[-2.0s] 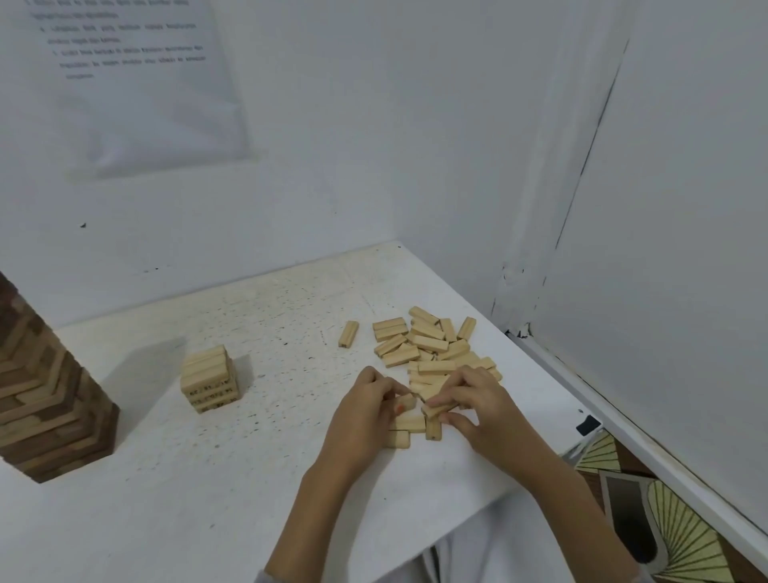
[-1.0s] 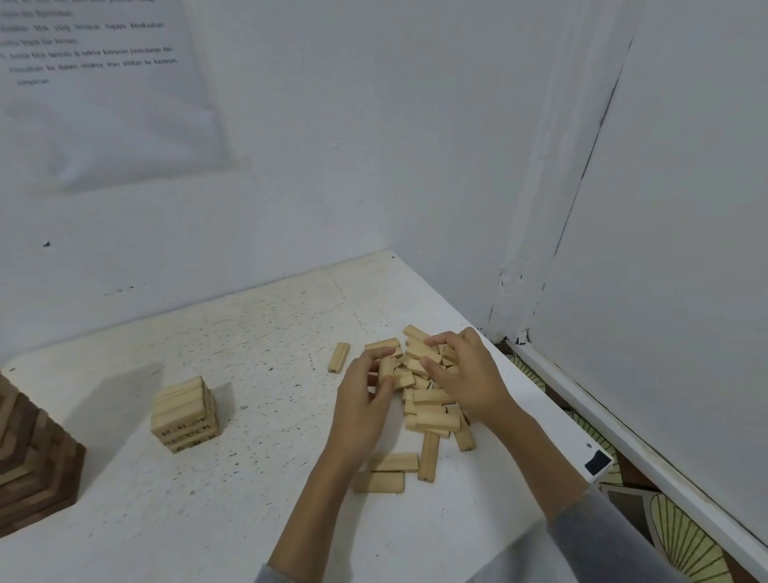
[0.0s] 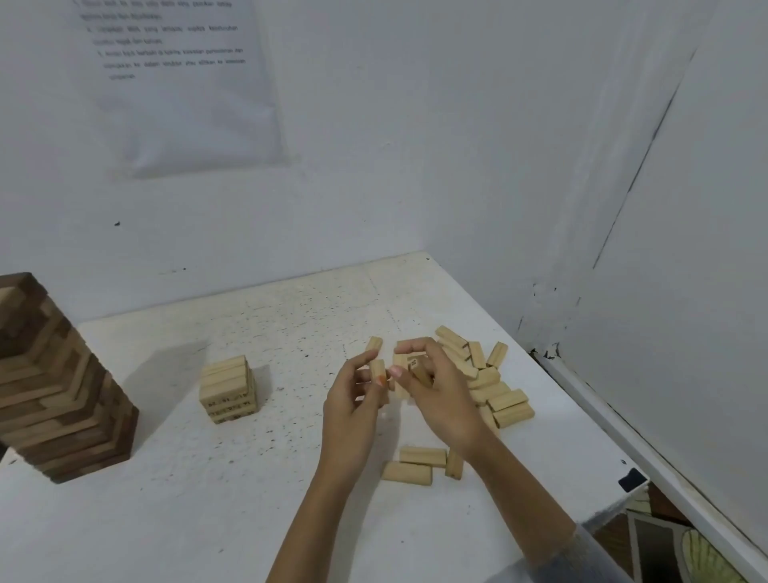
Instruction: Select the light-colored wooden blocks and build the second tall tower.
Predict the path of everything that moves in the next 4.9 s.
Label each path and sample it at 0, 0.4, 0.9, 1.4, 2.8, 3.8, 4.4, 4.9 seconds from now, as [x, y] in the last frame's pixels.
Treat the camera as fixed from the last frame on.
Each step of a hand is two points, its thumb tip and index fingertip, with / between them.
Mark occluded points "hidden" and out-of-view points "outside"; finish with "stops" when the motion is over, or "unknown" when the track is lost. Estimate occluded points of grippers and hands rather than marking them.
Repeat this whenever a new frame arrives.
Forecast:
light wooden block: [378, 374] [306, 424] [262, 473] [266, 472] [265, 473] [257, 467] [205, 383] [204, 374]
light wooden block: [401, 373] [323, 432] [284, 464] [286, 463] [279, 470] [273, 463] [221, 378] [219, 369]
light wooden block: [421, 371] [343, 412] [309, 437] [322, 441] [299, 461] [293, 456] [241, 375] [237, 366]
left hand: [378, 376]/[381, 349] [308, 428]/[315, 405] [261, 461]/[265, 439] [277, 492]/[255, 436] [274, 496]/[249, 437] [267, 491]/[244, 434] [210, 403]/[183, 353] [207, 391]/[182, 345]
right hand: [389, 364]/[393, 353] [314, 414]/[314, 404] [286, 430]/[279, 421] [310, 423]/[311, 414] [285, 493]/[279, 406] [276, 490]/[270, 414] [223, 401]/[216, 337] [221, 389]/[214, 331]

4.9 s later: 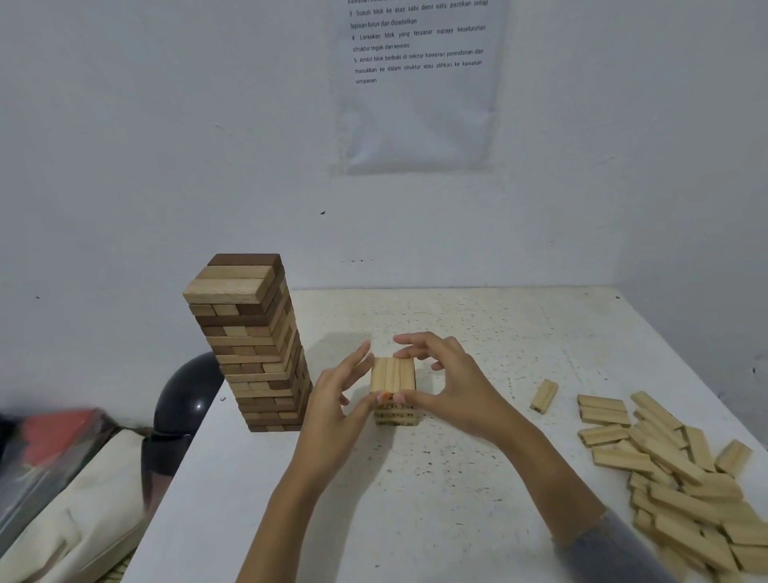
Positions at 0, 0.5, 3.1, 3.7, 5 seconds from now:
left hand: [378, 393]/[364, 341] [383, 393]/[368, 344] [362, 366]/[365, 340] [552, 412]/[578, 403] [613, 398]/[628, 387]
right hand: [393, 396]/[395, 336] [393, 398]/[394, 343] [435, 364]/[410, 346] [587, 408]/[571, 388] [668, 447]/[627, 408]

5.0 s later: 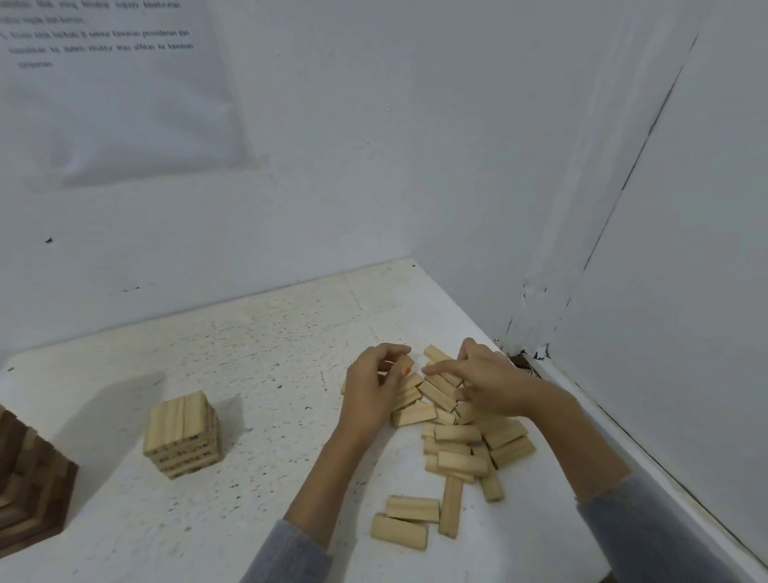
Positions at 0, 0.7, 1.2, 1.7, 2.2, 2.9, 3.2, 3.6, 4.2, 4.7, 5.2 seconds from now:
light wooden block: [402, 364] [373, 386] [286, 470] [231, 556] [227, 566] [256, 566] [253, 565] [255, 547] [256, 545] [242, 569] [245, 562]
light wooden block: hidden [417, 383] [310, 472] [253, 537] [252, 536] [248, 549] [250, 542] [251, 528] [251, 527] [237, 550] [238, 545]
light wooden block: hidden [443, 366] [346, 447] [279, 502] [281, 504] [240, 531] [243, 525] [246, 512] [246, 511] [232, 531] [233, 528]
left hand: [402, 363]/[411, 349] [375, 383]/[379, 364] [282, 462]/[291, 436] [221, 539]/[227, 512] [206, 571]/[206, 530] outside/[212, 519] outside/[181, 525] outside/[214, 550] outside/[217, 548] outside/[219, 549] outside/[223, 577]
right hand: [451, 387]/[419, 365] [424, 376]/[411, 364] [308, 454]/[304, 441] [247, 513]/[245, 495] [277, 512]/[273, 499] [261, 560]/[232, 503] [264, 581]/[278, 467] [274, 543]/[291, 495] [275, 544]/[290, 499] [267, 557]/[240, 522] [267, 563]/[246, 550]

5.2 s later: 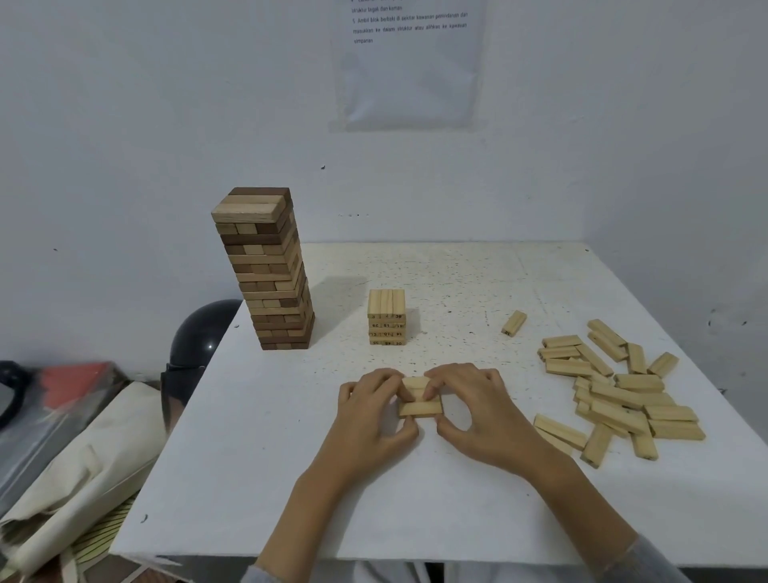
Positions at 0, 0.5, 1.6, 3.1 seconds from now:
light wooden block: [420, 409] [418, 408] [386, 306] [387, 307]
light wooden block: [418, 396] [418, 392] [386, 294] [387, 297]
light wooden block: [416, 382] [416, 379] [386, 283] [386, 287]
left hand: [412, 419]/[411, 405] [415, 415]/[398, 377] [375, 314]/[368, 277] [358, 284]/[372, 274]
right hand: [436, 415]/[424, 398] [429, 417]/[429, 375] [390, 310]/[404, 277] [410, 287]/[384, 283]

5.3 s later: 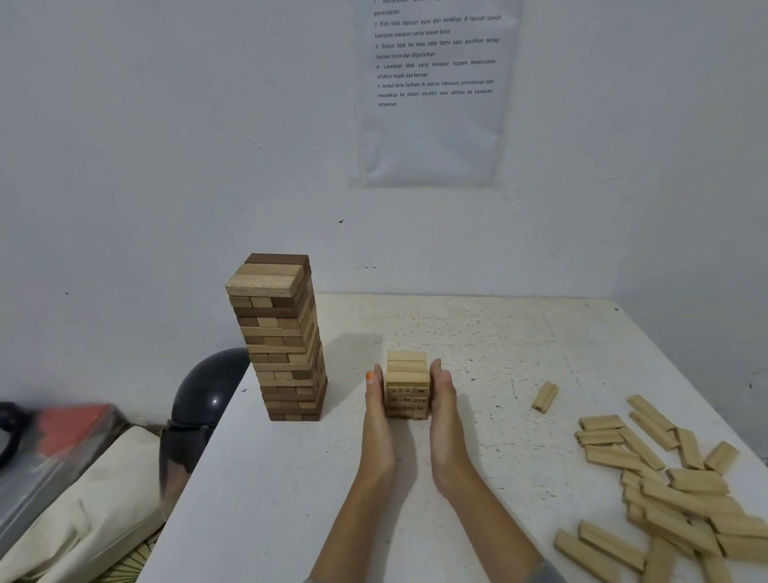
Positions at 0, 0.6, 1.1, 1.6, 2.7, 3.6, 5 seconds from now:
light wooden block: [612, 545] hidden hidden hidden hidden [625, 531] [484, 479]
light wooden block: hidden hidden hidden hidden hidden [677, 530] [542, 477]
left hand: [390, 374]/[424, 368] [371, 388]/[390, 370] [372, 391]/[388, 370] [374, 390]/[390, 367] [510, 465]/[534, 453] [622, 527]/[643, 509] [476, 468]/[478, 441]
right hand: [431, 360]/[409, 356] [407, 428]/[411, 346] [408, 422]/[415, 352] [408, 422]/[416, 353] [553, 471]/[534, 456] [669, 530]/[656, 495] [504, 469]/[505, 455]

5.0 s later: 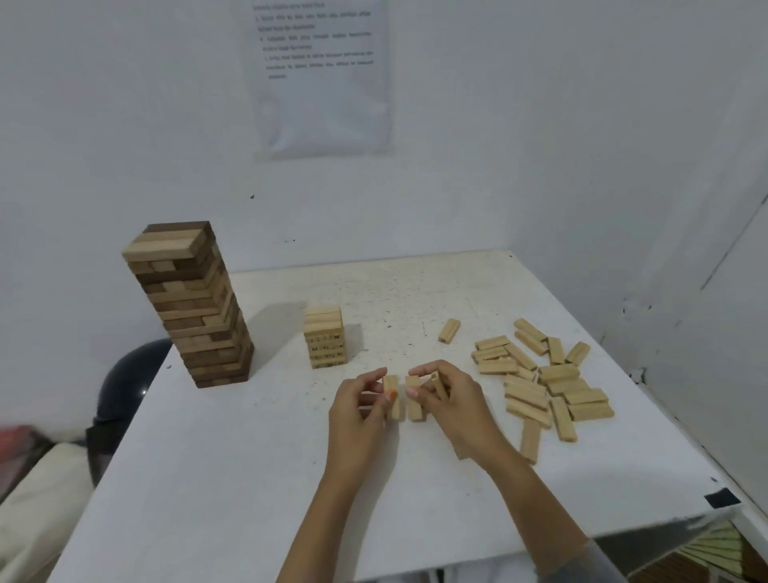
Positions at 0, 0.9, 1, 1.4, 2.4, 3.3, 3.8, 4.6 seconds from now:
light wooden block: [392, 397] [357, 416] [356, 415] [356, 414] [354, 416] [305, 309] stops
light wooden block: [414, 399] [371, 410] [371, 410] [369, 409] [368, 414] [319, 307] stops
light wooden block: [439, 387] [399, 396] [395, 403] [385, 410] [384, 412] [336, 310] stops
left hand: [387, 390]/[387, 368] [363, 437]/[351, 383] [365, 436]/[349, 383] [366, 434]/[346, 380] [366, 435]/[345, 380] [310, 329]/[294, 291] [308, 324]/[291, 288] [285, 304]/[285, 285]
right hand: [409, 387]/[410, 376] [398, 381]/[375, 376] [389, 388]/[377, 379] [380, 436]/[368, 372] [373, 437]/[365, 371] [322, 330]/[321, 288] [318, 328]/[316, 290] [357, 293]/[350, 275]

